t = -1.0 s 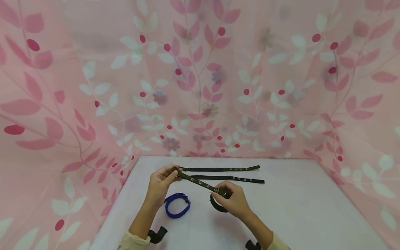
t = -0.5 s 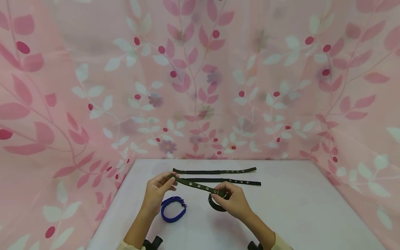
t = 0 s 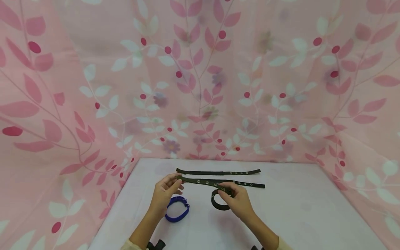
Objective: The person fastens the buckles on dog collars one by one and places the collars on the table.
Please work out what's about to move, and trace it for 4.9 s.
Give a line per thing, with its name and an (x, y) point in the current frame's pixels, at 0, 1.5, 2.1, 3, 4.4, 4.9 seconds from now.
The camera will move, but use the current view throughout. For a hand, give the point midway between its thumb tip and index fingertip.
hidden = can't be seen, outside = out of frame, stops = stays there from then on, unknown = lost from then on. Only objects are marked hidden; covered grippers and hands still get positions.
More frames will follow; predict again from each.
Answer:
olive green dog collar: (218, 192) (205, 191) (207, 193) (212, 204) (199, 196) (198, 198)
left hand: (181, 179) (202, 192) (205, 194) (211, 201) (196, 190) (196, 191)
right hand: (217, 190) (217, 183) (221, 179) (216, 176) (214, 187) (208, 191)

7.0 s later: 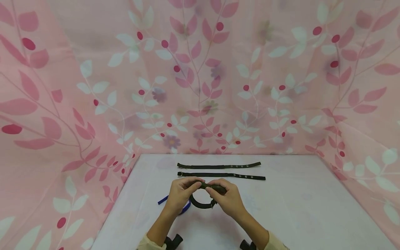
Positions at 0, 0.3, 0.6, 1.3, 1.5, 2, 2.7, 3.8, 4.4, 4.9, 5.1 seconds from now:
olive green dog collar: (204, 194) (205, 193) (214, 191) (214, 189) (218, 187) (216, 189) (207, 189) (209, 192) (209, 196) (208, 199) (208, 200)
left hand: (200, 183) (198, 181) (188, 176) (181, 176) (188, 185) (206, 184) (201, 184) (205, 196) (205, 203) stops
right hand: (206, 188) (207, 188) (213, 186) (215, 183) (219, 177) (215, 177) (208, 191) (212, 194) (212, 200) (211, 204) (211, 203)

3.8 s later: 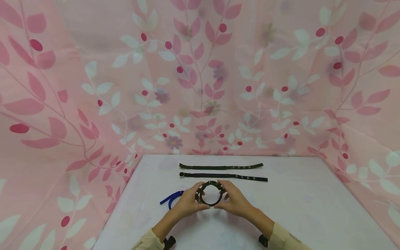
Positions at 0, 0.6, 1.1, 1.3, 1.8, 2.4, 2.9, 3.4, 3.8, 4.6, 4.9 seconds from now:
olive green dog collar: (211, 193) (211, 196) (210, 200) (210, 200) stops
left hand: (207, 197) (207, 203) (205, 206) (204, 205) (196, 186) (177, 176) (179, 175) (185, 177) (182, 181) (183, 174) (188, 173)
right hand: (214, 195) (214, 200) (213, 204) (213, 204) (220, 195) (249, 182) (254, 181) (253, 185) (254, 186) (256, 175) (259, 169)

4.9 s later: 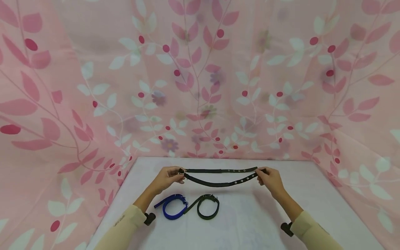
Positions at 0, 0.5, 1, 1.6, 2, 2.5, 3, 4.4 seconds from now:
black dog collar: (217, 185) (216, 192) (221, 198) (220, 199) (219, 203) (217, 206) (214, 210) (211, 209)
left hand: (184, 176) (184, 173) (185, 165) (195, 165) (204, 165) (210, 169) (209, 171) (208, 175)
right hand: (255, 172) (248, 174) (246, 167) (233, 171) (225, 172) (216, 175) (213, 176) (205, 180)

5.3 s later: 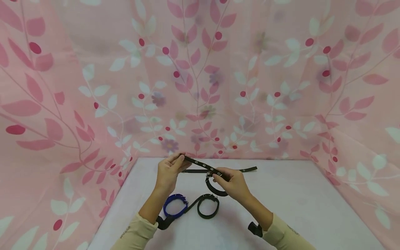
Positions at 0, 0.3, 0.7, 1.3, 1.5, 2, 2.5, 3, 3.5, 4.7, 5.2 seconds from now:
black dog collar: (216, 181) (217, 180) (217, 183) (219, 182) (219, 183) (220, 183) (221, 184) (217, 185) (211, 181) (208, 189) (203, 188)
left hand: (184, 155) (176, 152) (172, 154) (173, 159) (173, 161) (174, 165) (175, 165) (202, 181) (207, 181) (208, 185) (204, 183)
right hand: (212, 176) (213, 177) (212, 179) (215, 179) (216, 180) (218, 180) (219, 179) (215, 176) (212, 176) (214, 159) (216, 166)

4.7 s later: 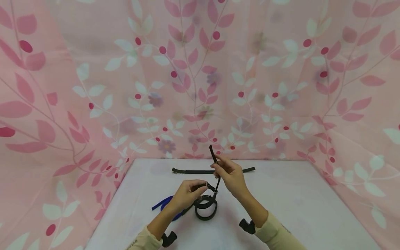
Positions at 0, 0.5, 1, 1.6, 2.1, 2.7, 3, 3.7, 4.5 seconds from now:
black dog collar: (207, 192) (202, 191) (199, 189) (198, 187) (200, 189) (199, 193) stops
left hand: (207, 187) (202, 185) (199, 182) (198, 179) (200, 180) (201, 178) (201, 179) (196, 175) (193, 174)
right hand: (213, 161) (214, 167) (213, 174) (209, 181) (208, 180) (205, 183) (204, 185) stops

